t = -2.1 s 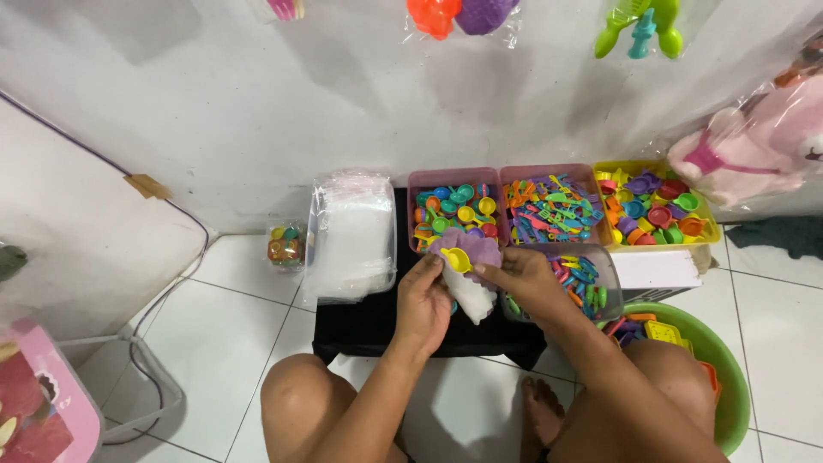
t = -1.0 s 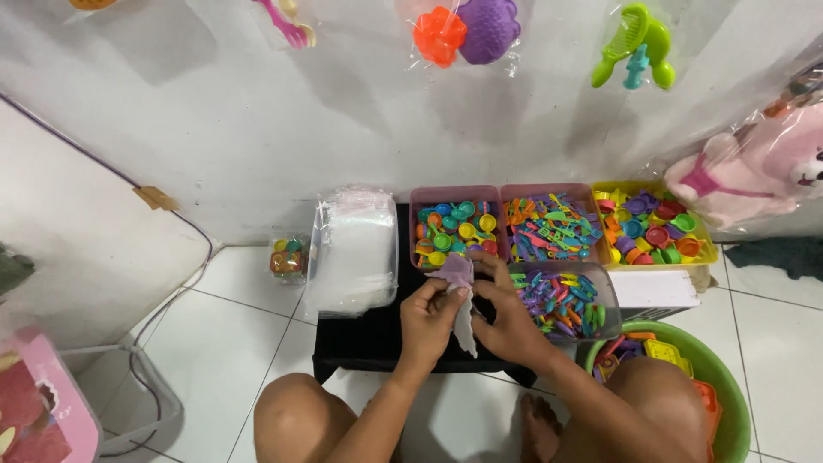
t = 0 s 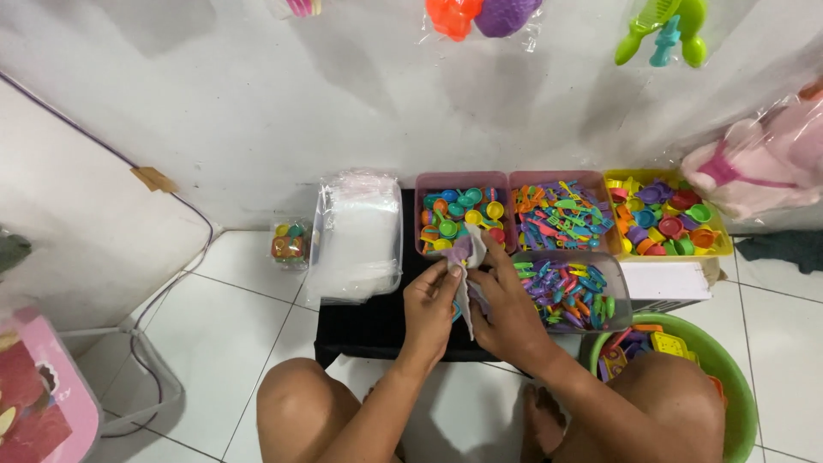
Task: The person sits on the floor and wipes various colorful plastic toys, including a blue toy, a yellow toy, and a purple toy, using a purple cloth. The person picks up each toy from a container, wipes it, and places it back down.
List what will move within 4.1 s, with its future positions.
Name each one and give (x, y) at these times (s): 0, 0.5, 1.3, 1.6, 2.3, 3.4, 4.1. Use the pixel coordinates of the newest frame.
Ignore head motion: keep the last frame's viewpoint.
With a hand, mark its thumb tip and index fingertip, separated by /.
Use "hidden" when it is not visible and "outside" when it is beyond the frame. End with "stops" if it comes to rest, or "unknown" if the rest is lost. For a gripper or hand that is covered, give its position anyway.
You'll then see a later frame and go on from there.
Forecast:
purple and white cloth: (465, 261) (471, 302) (472, 281) (464, 267) (433, 260) (413, 265) (430, 272)
left hand: (463, 266)/(465, 259) (465, 271)/(472, 268) (453, 266)/(464, 264) (441, 260)/(452, 260) (397, 249)/(401, 239) (363, 264)/(380, 252) (383, 261)/(400, 257)
right hand: (473, 300)/(464, 278) (474, 282)/(467, 268) (480, 281)/(479, 276) (489, 264)/(491, 259) (483, 280)/(479, 268) (628, 212)/(631, 206) (545, 241)/(549, 246)

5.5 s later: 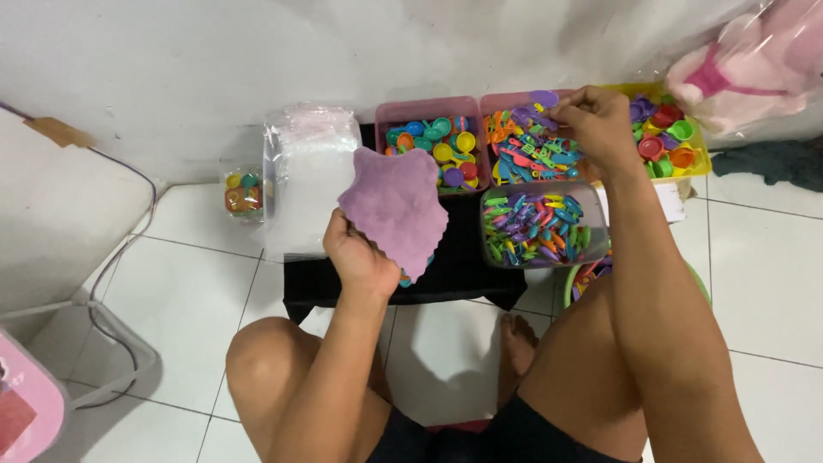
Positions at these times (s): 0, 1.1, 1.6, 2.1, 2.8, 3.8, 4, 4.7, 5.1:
purple and white cloth: (395, 208) (444, 217) (441, 215) (419, 208) (430, 205) (424, 201) (436, 208) (429, 222) (429, 222)
purple toy utensil set: (540, 111) (470, 166) (464, 170) (436, 173) (449, 166) (445, 167) (449, 171) (444, 177) (446, 177)
left hand: (348, 201)/(361, 196) (425, 204)/(425, 206) (442, 197)/(438, 193) (419, 190)/(409, 182) (371, 188)/(407, 177) (430, 201)/(421, 192) (454, 228)/(451, 206) (419, 196)/(427, 214) (430, 196)/(429, 221)
right hand: (555, 109)/(560, 107) (492, 147)/(495, 138) (477, 159)/(484, 149) (460, 184)/(472, 156) (475, 182)/(484, 176) (459, 208)/(478, 170) (459, 209)/(474, 171) (456, 221)/(459, 177) (459, 221)/(460, 181)

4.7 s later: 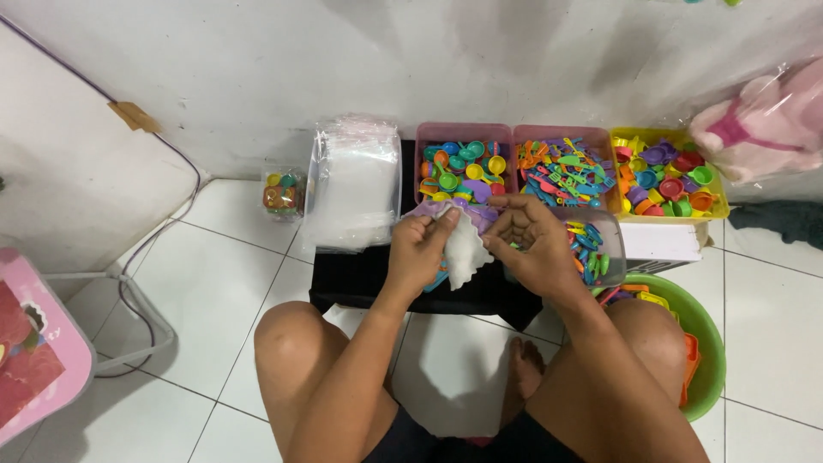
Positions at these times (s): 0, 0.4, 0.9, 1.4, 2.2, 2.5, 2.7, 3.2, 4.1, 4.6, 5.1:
purple and white cloth: (459, 238) (461, 236) (460, 239) (454, 220) (455, 234) (455, 236) (459, 237) (460, 231) (464, 229) (456, 241) (433, 219)
purple toy utensil set: (477, 199) (479, 199) (478, 202) (486, 200) (484, 209) (484, 208) (484, 213) (489, 214) (485, 259) (481, 259) (483, 232)
left hand: (454, 213)/(457, 231) (464, 213)/(461, 236) (455, 206)/(454, 234) (424, 199)/(433, 225) (475, 218)/(474, 211) (471, 227)/(459, 216) (490, 232)/(478, 220) (464, 227)/(471, 217) (478, 241)/(470, 241) (459, 238)/(445, 253) (424, 220)/(429, 217)
right hand: (484, 241)/(491, 201) (486, 241)/(492, 205) (491, 225)/(501, 196) (499, 215)/(515, 197) (490, 229)/(503, 205) (488, 232)/(499, 208) (490, 235)/(497, 209) (493, 226)/(502, 206) (492, 241)/(491, 230) (493, 237)/(490, 229) (509, 215)/(509, 208)

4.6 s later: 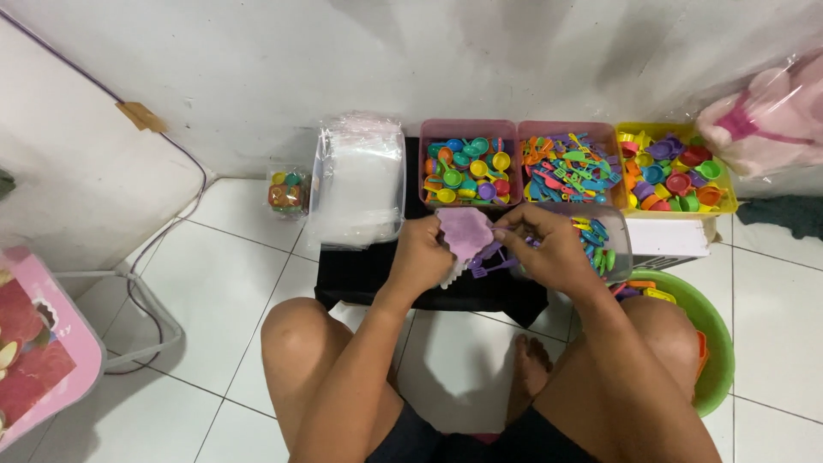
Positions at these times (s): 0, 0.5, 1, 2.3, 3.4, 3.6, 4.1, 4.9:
purple and white cloth: (464, 239) (440, 217) (396, 174) (378, 200) (446, 213) (449, 210) (457, 198) (459, 227)
purple toy utensil set: (490, 257) (492, 230) (446, 238) (435, 215) hidden hidden hidden hidden
red toy pan: (502, 186) (502, 186) (502, 186) (500, 181) (474, 198) (479, 189) (489, 182) (474, 201)
left hand: (467, 236)/(453, 251) (431, 218)/(437, 216) (376, 184)/(381, 174) (338, 193)/(354, 178) (415, 197)/(430, 193) (421, 194)/(436, 191) (459, 213)/(459, 239) (463, 214)/(459, 203)
right hand: (501, 235)/(498, 227) (517, 212)/(516, 206) (466, 233)/(463, 225) (504, 191)/(500, 180) (468, 222)/(472, 186) (465, 205)/(476, 178) (482, 199)/(495, 179) (467, 217)/(474, 193)

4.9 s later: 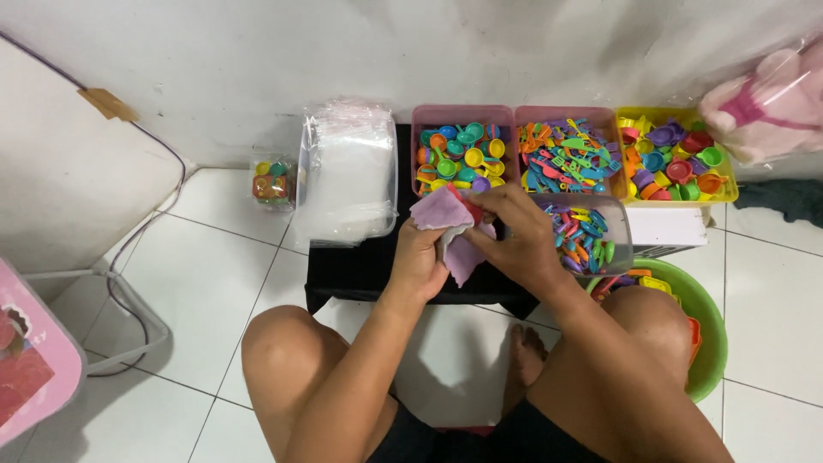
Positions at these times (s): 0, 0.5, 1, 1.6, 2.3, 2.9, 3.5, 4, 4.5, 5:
purple and white cloth: (450, 229) (449, 228) (457, 236) (440, 223) (439, 220) (452, 215) (443, 214) (462, 238) (470, 250) (482, 253)
red toy pan: (465, 206) (473, 213) (465, 226) (455, 202) hidden hidden (452, 210) (477, 217) (486, 210) (504, 201)
left hand: (454, 216)/(450, 203) (463, 214)/(457, 204) (456, 211)/(451, 202) (444, 205)/(434, 192) (458, 210)/(437, 193) (441, 205)/(452, 191) (447, 203)/(449, 197) (464, 218)/(469, 216) (477, 228)/(479, 237) (476, 241)/(484, 243)
right hand: (458, 221)/(466, 197) (455, 228)/(477, 212) (497, 208)/(499, 209) (480, 209)/(485, 227) (461, 232)/(469, 244) (467, 229)/(477, 247) (454, 230)/(460, 221) (485, 224)/(483, 211) (491, 214)/(492, 206) (511, 196)/(513, 189)

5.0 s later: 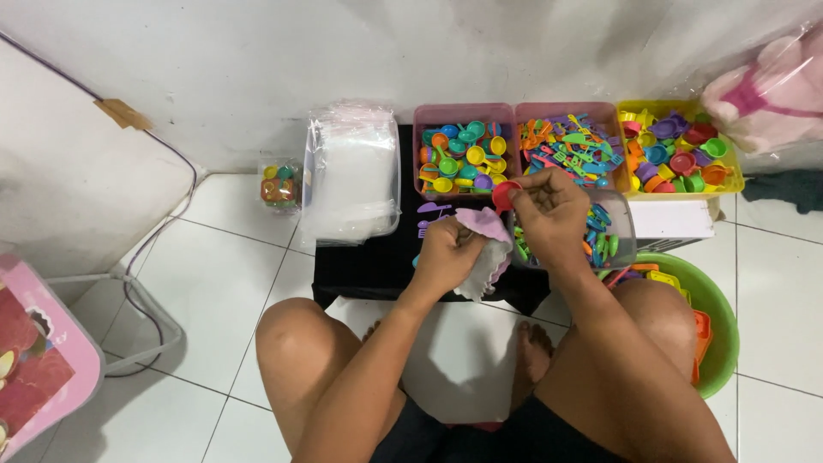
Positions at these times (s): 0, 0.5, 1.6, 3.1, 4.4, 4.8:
purple and white cloth: (485, 247) (467, 211) (457, 227) (477, 242) (386, 197) (379, 207)
red toy pan: (505, 195) (494, 203) (462, 200) hidden hidden (452, 227)
left hand: (479, 235)/(486, 238) (471, 218)/(474, 233) (449, 204)/(460, 215) (476, 245)/(462, 246) (371, 194)/(379, 175) (357, 199)/(369, 182)
right hand: (512, 190)/(514, 183) (504, 202)/(507, 190) (484, 222)/(475, 215) (501, 208)/(502, 205) (455, 220)/(455, 218) (528, 180)/(503, 178)

